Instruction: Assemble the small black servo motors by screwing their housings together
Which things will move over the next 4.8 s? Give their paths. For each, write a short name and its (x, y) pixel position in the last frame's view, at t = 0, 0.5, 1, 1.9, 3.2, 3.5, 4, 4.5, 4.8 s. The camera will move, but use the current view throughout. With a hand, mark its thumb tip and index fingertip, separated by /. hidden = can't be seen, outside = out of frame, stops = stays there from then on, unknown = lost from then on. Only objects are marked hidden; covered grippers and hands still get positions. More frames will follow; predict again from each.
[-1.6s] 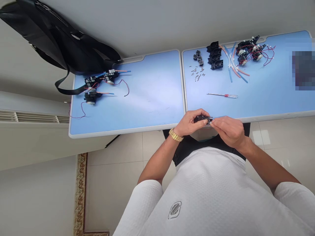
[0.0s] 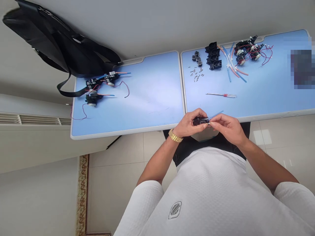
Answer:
black servo motor with blue and red tubes: (201, 121) (200, 119) (198, 113) stops
small screwdriver with clear and red handle: (222, 95) (222, 95) (224, 95) (226, 93) (220, 111) stops
left hand: (209, 126)/(204, 120) (208, 122)/(204, 118) (207, 118)/(200, 110) (204, 115)/(201, 107) (204, 114)/(203, 105) stops
right hand: (208, 123)/(209, 125) (213, 118)/(211, 119) (238, 97)/(235, 99) (230, 96)/(231, 97) (226, 113)/(228, 112) stops

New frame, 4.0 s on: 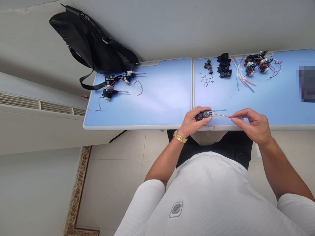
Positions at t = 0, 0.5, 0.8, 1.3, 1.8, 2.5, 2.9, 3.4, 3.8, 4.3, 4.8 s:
right hand: (232, 118)/(234, 119) (232, 118)/(233, 119) (232, 118)/(233, 118) (232, 118)/(233, 119) (232, 119)/(232, 119) (235, 110)/(237, 108) (235, 109)/(235, 110) (234, 109)/(234, 109) (234, 109)/(234, 110) (234, 109)/(233, 111) (232, 111)/(230, 116)

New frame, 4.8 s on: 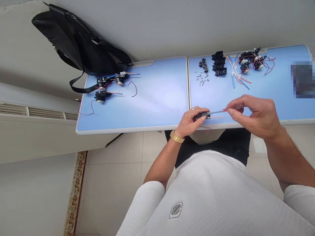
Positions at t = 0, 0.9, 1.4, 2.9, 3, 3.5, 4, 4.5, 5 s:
small screwdriver with clear and red handle: (222, 111) (217, 113) (215, 115) (212, 111) (212, 111) stops
right hand: (229, 108)/(227, 114) (226, 112)/(221, 119) (222, 114)/(219, 120) (216, 110)/(216, 113) (214, 109)/(219, 112) (212, 111)/(211, 113) (209, 109)/(218, 111) (209, 105)/(222, 109) (210, 106)/(217, 110)

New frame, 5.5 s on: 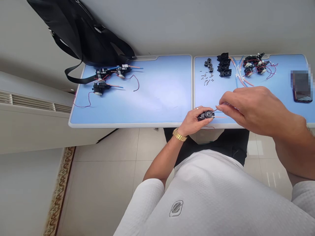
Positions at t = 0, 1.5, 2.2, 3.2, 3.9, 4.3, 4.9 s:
left hand: (213, 119)/(214, 111) (211, 117)/(213, 112) (208, 114)/(211, 112) stops
right hand: (220, 106)/(225, 112) (218, 103)/(221, 106) (216, 106)/(218, 109) (215, 105)/(223, 109) (218, 107)/(219, 112) (218, 106)/(217, 109) (219, 106)/(220, 110)

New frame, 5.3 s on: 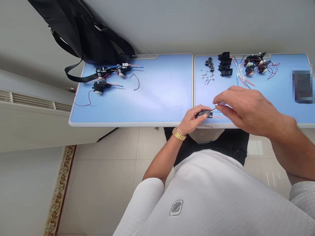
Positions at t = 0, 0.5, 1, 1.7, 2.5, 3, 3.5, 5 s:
black servo motor with blue and red tubes: (205, 113) (205, 113) (205, 113) (205, 113) (205, 114) (205, 113) (205, 113) (203, 104)
small screwdriver with clear and red handle: (216, 107) (216, 107) (216, 109) (216, 108) (218, 108) (216, 108) (215, 111) (238, 105)
left hand: (209, 114)/(212, 112) (209, 114)/(212, 112) (209, 115)/(212, 112) (209, 115)/(212, 112) (209, 115)/(212, 113) (207, 113)/(212, 111) (208, 113)/(212, 111) (206, 106)/(204, 101)
right hand: (219, 105)/(214, 109) (220, 106)/(217, 110) (216, 108)/(218, 112) (220, 105)/(219, 111) (215, 107)/(227, 113) (219, 105)/(221, 111) (218, 110)/(220, 115) (245, 100)/(242, 105)

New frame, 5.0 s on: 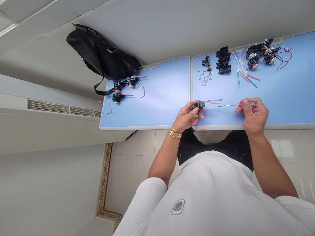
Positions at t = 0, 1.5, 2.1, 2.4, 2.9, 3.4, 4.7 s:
black servo motor with blue and red tubes: (197, 106) (200, 115) (195, 109) (165, 105) (129, 94) (132, 90) (131, 89)
left hand: (199, 109)/(201, 103) (205, 119)/(202, 111) (197, 113)/(197, 107) (171, 109)/(167, 102) (139, 95)/(129, 96) (136, 95)/(132, 91) (130, 94)/(122, 87)
right hand: (243, 99)/(241, 104) (240, 101)/(240, 105) (239, 103)/(240, 105) (238, 105)/(239, 105) (237, 105)/(238, 106) (237, 105)/(238, 105) (236, 102)/(234, 106)

